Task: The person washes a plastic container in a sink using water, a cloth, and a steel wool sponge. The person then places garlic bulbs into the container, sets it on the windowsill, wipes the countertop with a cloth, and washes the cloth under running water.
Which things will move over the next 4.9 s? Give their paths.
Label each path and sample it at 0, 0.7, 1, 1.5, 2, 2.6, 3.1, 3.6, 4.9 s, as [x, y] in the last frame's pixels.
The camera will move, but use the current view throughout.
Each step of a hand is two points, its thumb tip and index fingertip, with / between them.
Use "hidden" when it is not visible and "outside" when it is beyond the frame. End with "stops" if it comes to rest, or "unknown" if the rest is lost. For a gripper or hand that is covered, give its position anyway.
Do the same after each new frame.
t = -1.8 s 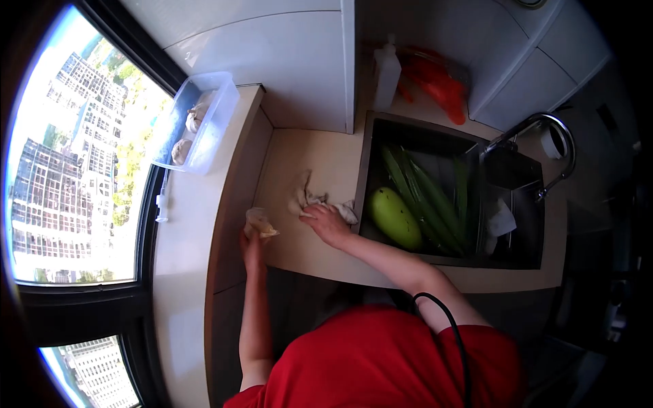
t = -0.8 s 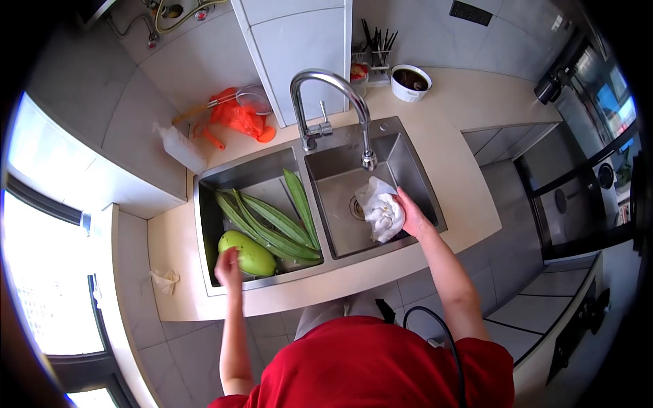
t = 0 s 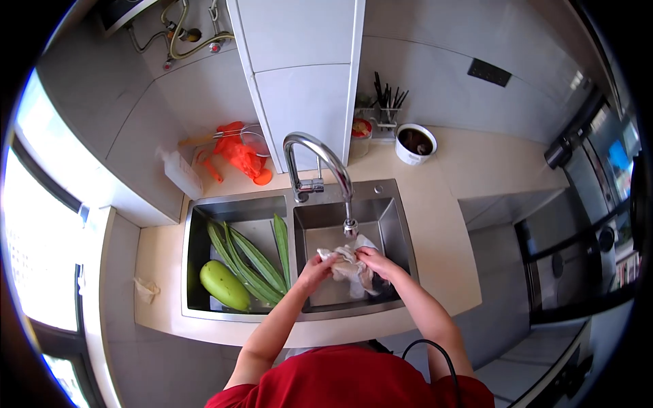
off-white dishcloth: [348, 266] [354, 247] [356, 244] [347, 252] [343, 239] [340, 241] [339, 243] [345, 242] [347, 243]
chrome faucet lever: [318, 169] [317, 182] [326, 169] stops
left hand: [334, 254]/[337, 257] [347, 240]/[348, 241] [355, 233]/[355, 228] [342, 249]/[337, 244] [343, 240]/[348, 235] [340, 235]/[346, 232] [328, 228]/[333, 230] [336, 235]/[346, 233] [344, 238]/[355, 236]
right hand: [356, 253]/[351, 255] [326, 173]/[316, 164] [346, 186]/[330, 176] [350, 238]/[348, 239] [344, 233]/[341, 233] [342, 246]/[337, 242] [347, 237]/[347, 232] [342, 249]/[340, 238] [347, 231]/[348, 225]

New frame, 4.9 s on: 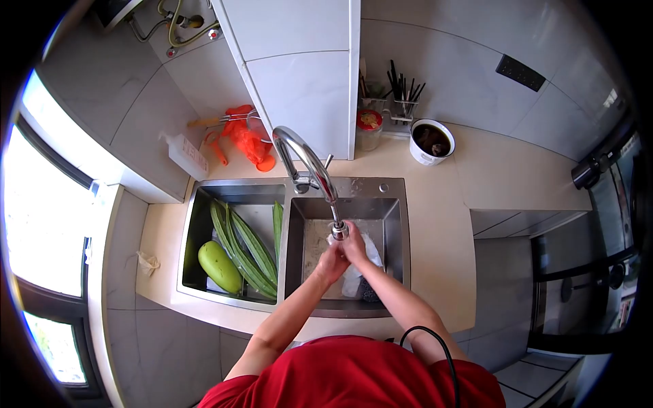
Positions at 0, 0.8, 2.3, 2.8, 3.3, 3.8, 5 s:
off-white dishcloth: [339, 243] [334, 252] [343, 249] [342, 240] [339, 253] [334, 260] [340, 287]
left hand: [336, 238]/[348, 237] [330, 233]/[328, 239] [333, 230]/[351, 240] [343, 224]/[346, 219] [334, 242]/[339, 237] [330, 247]/[330, 245] [337, 264]/[336, 273]
right hand: [340, 231]/[343, 224] [338, 245]/[337, 237] [353, 230]/[350, 222] [355, 242]/[347, 242] [323, 175]/[321, 169] [334, 254]/[327, 257] [327, 296]/[333, 291]

